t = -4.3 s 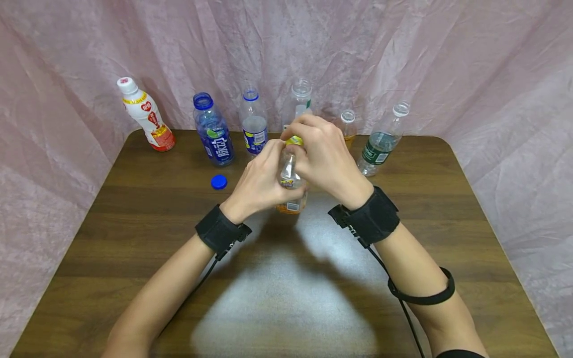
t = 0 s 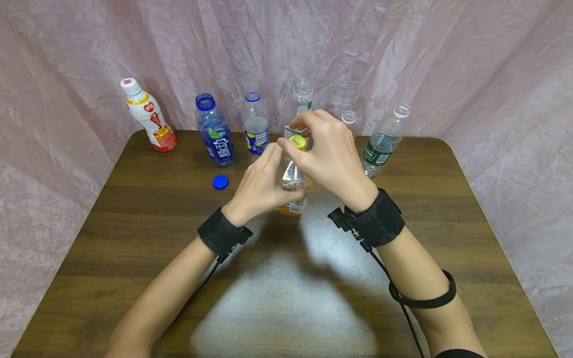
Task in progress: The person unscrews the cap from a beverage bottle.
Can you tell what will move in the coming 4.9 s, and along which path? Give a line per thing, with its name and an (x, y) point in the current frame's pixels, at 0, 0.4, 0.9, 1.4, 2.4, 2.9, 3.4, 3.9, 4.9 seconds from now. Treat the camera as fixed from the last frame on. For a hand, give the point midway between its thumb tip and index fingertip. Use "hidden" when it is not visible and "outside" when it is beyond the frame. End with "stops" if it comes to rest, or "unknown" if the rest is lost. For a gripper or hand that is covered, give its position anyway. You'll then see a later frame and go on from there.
clear bottle with yellow-orange label: (294, 181) (293, 181) (294, 182) (294, 181) (306, 187) (305, 188) (298, 191) stops
yellow bottle cap: (297, 142) (297, 143) (298, 143) (296, 144) (310, 143) (310, 157) (297, 219) (289, 237) (292, 239)
left hand: (298, 169) (298, 171) (299, 171) (299, 170) (308, 177) (305, 179) (274, 180) (256, 178) (131, 102)
right hand: (285, 136) (287, 142) (288, 144) (291, 145) (302, 144) (300, 158) (290, 221) (287, 238) (280, 235)

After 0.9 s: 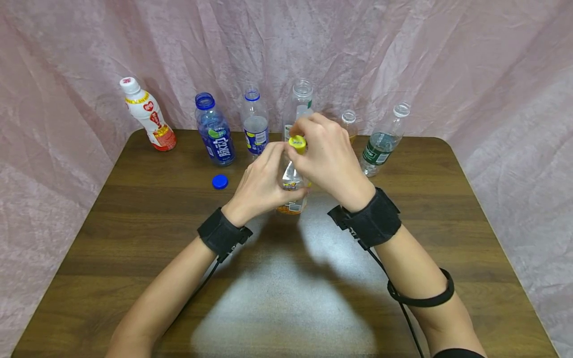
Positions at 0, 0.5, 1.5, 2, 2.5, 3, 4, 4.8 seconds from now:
clear bottle with yellow-orange label: (293, 180) (293, 180) (306, 186) (304, 187) (296, 191) stops
yellow bottle cap: (297, 142) (295, 144) (310, 142) (310, 156) (297, 218) (289, 237) stops
left hand: (299, 170) (299, 170) (308, 177) (305, 178) (274, 179) (256, 178) (131, 102) (137, 97)
right hand: (287, 143) (290, 144) (302, 143) (300, 157) (290, 220) (287, 238) (279, 234) (276, 233)

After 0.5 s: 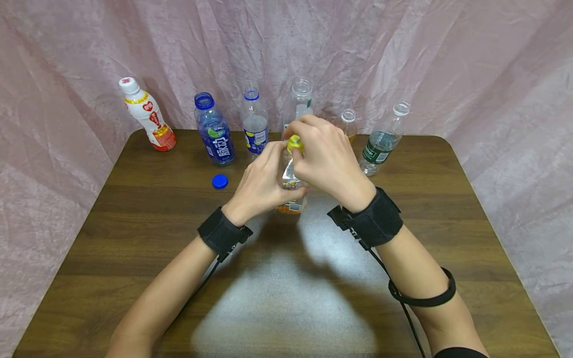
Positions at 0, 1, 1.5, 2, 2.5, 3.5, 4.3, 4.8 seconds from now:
clear bottle with yellow-orange label: (292, 180) (305, 186) (303, 187) (294, 192) stops
yellow bottle cap: (295, 143) (309, 142) (309, 155) (297, 218) (289, 236) stops
white and red drink bottle: (149, 115) (149, 115) (149, 115) (149, 115) (149, 115) (149, 115) (141, 114) (190, 145)
white cap with red print: (127, 85) (127, 85) (127, 85) (127, 85) (127, 85) (127, 85) (117, 80) (165, 99)
left hand: (298, 169) (308, 176) (305, 178) (274, 179) (256, 177) (130, 102) (136, 97) (189, 128)
right hand: (290, 144) (301, 142) (299, 157) (290, 220) (287, 237) (279, 234) (276, 233) (276, 208)

